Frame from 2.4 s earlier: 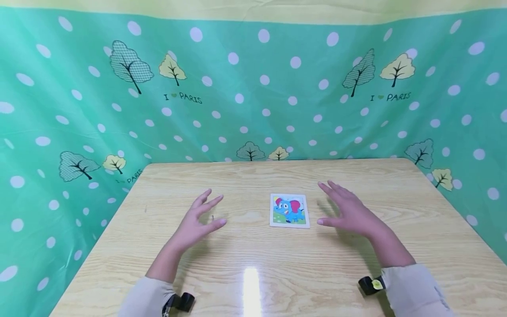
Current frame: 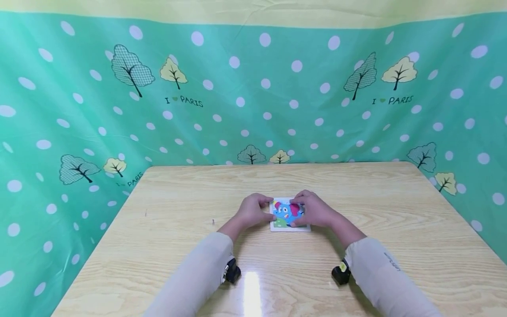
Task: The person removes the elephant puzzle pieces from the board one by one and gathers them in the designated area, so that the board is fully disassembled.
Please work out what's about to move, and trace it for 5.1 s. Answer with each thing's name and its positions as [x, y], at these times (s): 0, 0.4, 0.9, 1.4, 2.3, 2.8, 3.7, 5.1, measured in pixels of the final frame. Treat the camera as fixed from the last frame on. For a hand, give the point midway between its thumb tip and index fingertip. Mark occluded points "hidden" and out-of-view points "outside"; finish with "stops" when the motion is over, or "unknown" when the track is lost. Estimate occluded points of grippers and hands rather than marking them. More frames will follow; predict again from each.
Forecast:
yellow puzzle piece with red elephant ear: [278, 205] [278, 205] [278, 205] [278, 205] [278, 204] [278, 204] [271, 204] [255, 193]
left hand: [272, 210] [273, 209] [273, 209] [273, 209] [274, 206] [274, 203] [265, 206] [250, 195]

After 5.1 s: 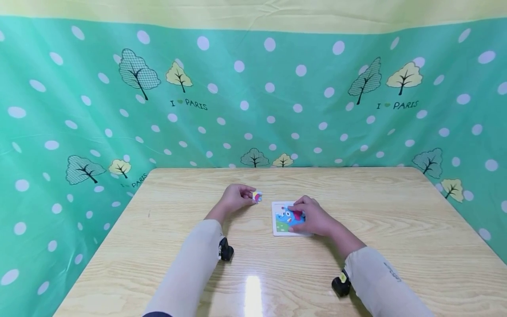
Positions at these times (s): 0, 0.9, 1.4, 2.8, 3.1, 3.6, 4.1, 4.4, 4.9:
left hand: [252, 198] [252, 197] [254, 196] [264, 203] [269, 206] [277, 215] [279, 220] stops

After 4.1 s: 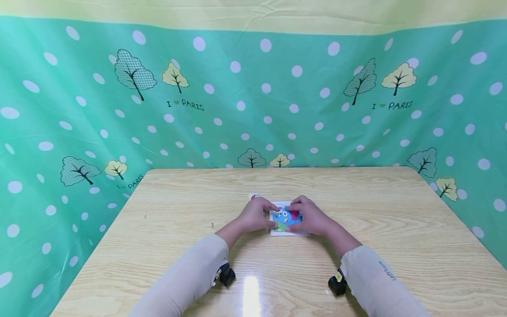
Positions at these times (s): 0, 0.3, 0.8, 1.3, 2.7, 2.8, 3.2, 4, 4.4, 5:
blue puzzle piece with elephant trunk: [278, 217] [278, 217] [278, 217] [278, 217] [270, 211] [269, 211] [264, 210] [254, 207] [248, 204] [244, 199]
left hand: [276, 220] [274, 220] [273, 221] [276, 220] [266, 215] [265, 214] [262, 213] [250, 209] [243, 207] [239, 201]

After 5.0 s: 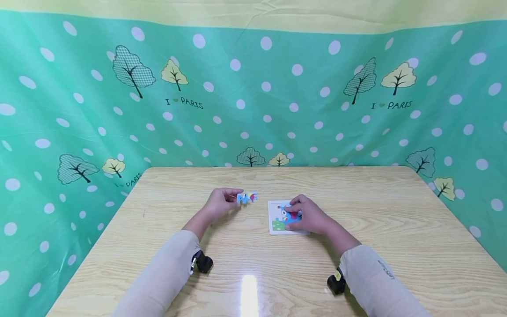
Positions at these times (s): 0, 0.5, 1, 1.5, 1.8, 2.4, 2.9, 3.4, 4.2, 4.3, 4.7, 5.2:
left hand: [238, 200] [236, 197] [236, 196] [237, 196] [238, 196] [244, 197] [248, 199] [255, 202] [266, 209] [268, 210] [275, 217] [279, 225]

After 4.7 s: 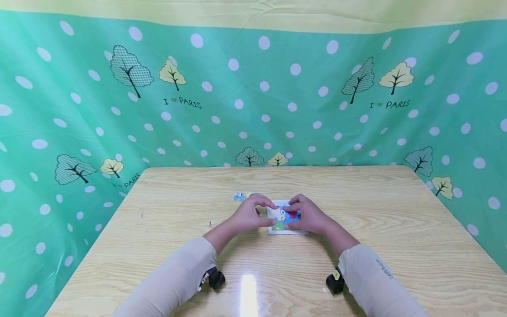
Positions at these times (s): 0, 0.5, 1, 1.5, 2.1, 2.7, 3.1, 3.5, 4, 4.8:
green grass puzzle piece: [278, 226] [278, 226] [278, 226] [278, 226] [278, 226] [278, 224] [278, 224] [277, 223] [274, 222] [261, 213]
left hand: [274, 217] [278, 224] [276, 225] [275, 226] [275, 226] [275, 225] [274, 225] [273, 223] [270, 220] [256, 213]

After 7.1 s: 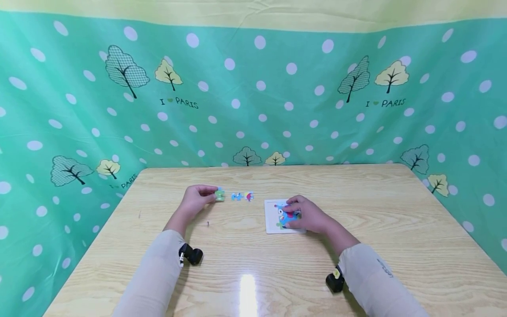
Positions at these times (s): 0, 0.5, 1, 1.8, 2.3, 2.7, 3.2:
left hand: [213, 194] [213, 198] [215, 196] [226, 196] [241, 201] [250, 204] [264, 210]

